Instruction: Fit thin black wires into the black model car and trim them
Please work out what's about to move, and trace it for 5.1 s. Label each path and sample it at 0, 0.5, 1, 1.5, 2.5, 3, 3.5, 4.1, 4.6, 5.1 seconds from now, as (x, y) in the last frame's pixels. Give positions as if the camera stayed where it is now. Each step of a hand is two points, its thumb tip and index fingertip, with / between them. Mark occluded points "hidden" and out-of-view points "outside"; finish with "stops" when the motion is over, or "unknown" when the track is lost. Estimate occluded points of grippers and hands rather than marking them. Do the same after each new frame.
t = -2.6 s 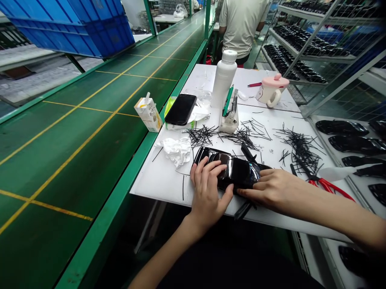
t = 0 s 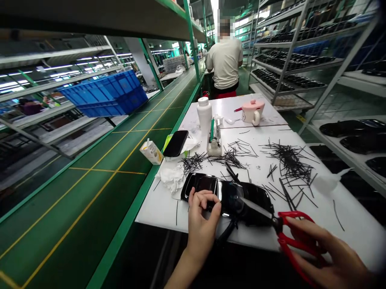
red-handled scissors: (288, 230) (272, 228) (270, 228) (269, 231) hidden hidden (316, 209) stops
translucent glue bottle: (327, 183) (327, 183) (327, 183) (327, 183) (327, 183) (327, 183) (327, 183) (310, 174) (264, 207) (257, 211)
left hand: (216, 203)/(207, 210) (217, 206)/(205, 213) (217, 206)/(204, 214) (217, 207)/(206, 215) (212, 207)/(203, 216) (208, 202)/(204, 213) (209, 204)/(210, 213) (196, 206)/(192, 219) (199, 210)/(194, 222) (200, 216)/(198, 230)
right hand: (287, 250)/(284, 226) (278, 246)/(270, 226) (275, 244)/(267, 224) (274, 247)/(267, 227) unknown

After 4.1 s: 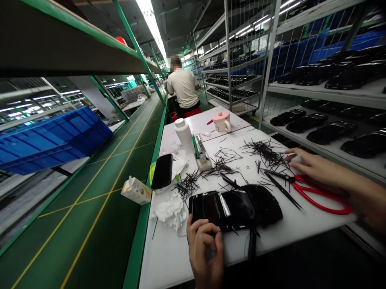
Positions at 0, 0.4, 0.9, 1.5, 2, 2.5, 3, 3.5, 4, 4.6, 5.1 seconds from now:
translucent glue bottle: (289, 160) (278, 204) (275, 210) (271, 218) (286, 226) (282, 225) (261, 234) (256, 234) (256, 234) (290, 211) (297, 179)
thin black wire: hidden hidden hidden hidden (243, 230) (243, 232) (230, 230) (229, 229) (229, 230) hidden hidden
left hand: (213, 236)/(216, 254) (218, 238)/(220, 256) (223, 245)/(228, 265) (235, 235)/(241, 243) (234, 240)/(243, 249) (233, 241)/(242, 253) (224, 234)/(224, 249) (222, 235)/(223, 252) (222, 236)/(223, 253) (221, 234)/(220, 252) (221, 232)/(222, 254)
right hand: (289, 160)/(282, 156) (265, 203)/(272, 194) unknown

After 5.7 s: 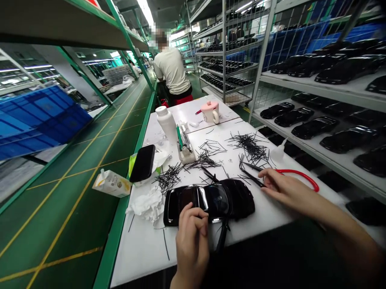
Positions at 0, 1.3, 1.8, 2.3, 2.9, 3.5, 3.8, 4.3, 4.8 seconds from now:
black tweezers: (253, 178) (246, 197) (250, 214) (248, 220) (248, 222) (245, 225) (241, 224) (240, 224) (231, 217)
left hand: (200, 222)/(205, 237) (204, 223)/(196, 238) (206, 218)/(198, 221) (204, 222)/(198, 224) stops
right hand: (262, 187)/(260, 180) (229, 214)/(231, 213) (230, 221)/(231, 225) (228, 223)/(228, 227) (227, 223)/(226, 227) (225, 225)/(225, 227) (225, 223)/(225, 226) (224, 222)/(224, 226) (219, 220)/(222, 224)

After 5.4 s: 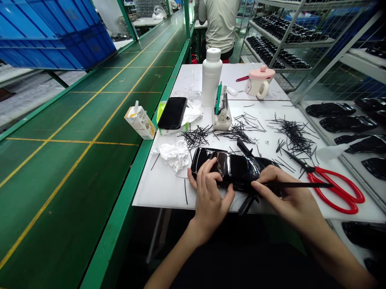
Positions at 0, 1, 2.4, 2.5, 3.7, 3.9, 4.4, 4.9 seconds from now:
black tweezers: (296, 185) (276, 166) stops
thin pale stick: hidden hidden (257, 183) (252, 185) (279, 157) hidden hidden hidden
left hand: (227, 183)/(223, 184) (222, 183)/(221, 184) (226, 184)/(224, 185) (226, 184)/(224, 185) (243, 224)/(219, 193) (243, 224)/(221, 186) (200, 203)/(198, 196) (227, 163)/(220, 164)
right hand: (253, 183)/(259, 191) (238, 120)/(238, 118) (283, 177)/(287, 190) (276, 181)/(280, 193) (282, 155)/(288, 160) (237, 94)/(244, 103) (246, 134)/(244, 139) (284, 218)/(266, 202)

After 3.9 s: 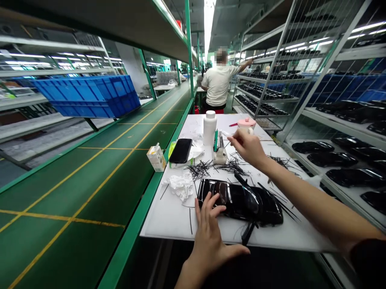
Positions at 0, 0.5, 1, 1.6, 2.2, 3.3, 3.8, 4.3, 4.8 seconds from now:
black model car: (240, 201) (240, 201) (241, 205) (228, 198) (231, 195) (228, 198) (236, 191) (235, 192) (240, 192)
black tweezers: (279, 201) (279, 201) (279, 201) (269, 188) (276, 194) (268, 184) (274, 192) (291, 191) (305, 190)
left hand: (250, 254)/(225, 212) (207, 230)/(205, 223) (228, 191)/(223, 191) (231, 230)/(215, 206) (235, 219)/(210, 192) (224, 229)/(205, 203) (228, 195)/(240, 186) (236, 193)/(247, 193) (239, 191)/(246, 192)
right hand: (229, 140)/(235, 145) (241, 167)/(241, 172) (283, 244)/(266, 228) (278, 193)/(278, 196) (268, 193)/(262, 190) (260, 188)/(257, 188) (267, 196)/(265, 193) (285, 194)/(284, 192) (303, 188)/(300, 189)

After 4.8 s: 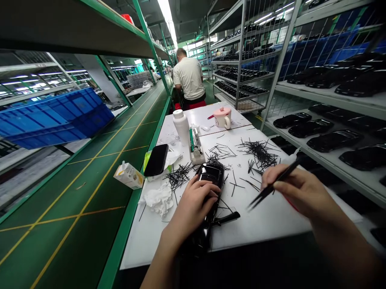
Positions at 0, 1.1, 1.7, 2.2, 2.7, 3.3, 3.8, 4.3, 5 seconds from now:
black model car: (206, 205) (198, 200) stops
black tweezers: (274, 184) (258, 197) stops
thin black wire: hidden (237, 164) (232, 185) (231, 203) (231, 206) (232, 204) (231, 202) hidden hidden
left hand: (214, 197)/(220, 197) (213, 203)/(214, 196) (221, 200)/(218, 198) (226, 204)/(223, 208) (227, 206)/(222, 214) (228, 205)/(220, 217) (231, 205)/(222, 216) (212, 197)/(216, 197) (214, 196)/(219, 193)
right hand: (270, 184)/(269, 184) (237, 168)/(241, 166) (233, 192)/(237, 196) (232, 203)/(235, 205) (232, 204)/(236, 209) (232, 202)/(235, 203) (237, 202)/(233, 206) (237, 200)/(236, 204) (232, 200)/(234, 203)

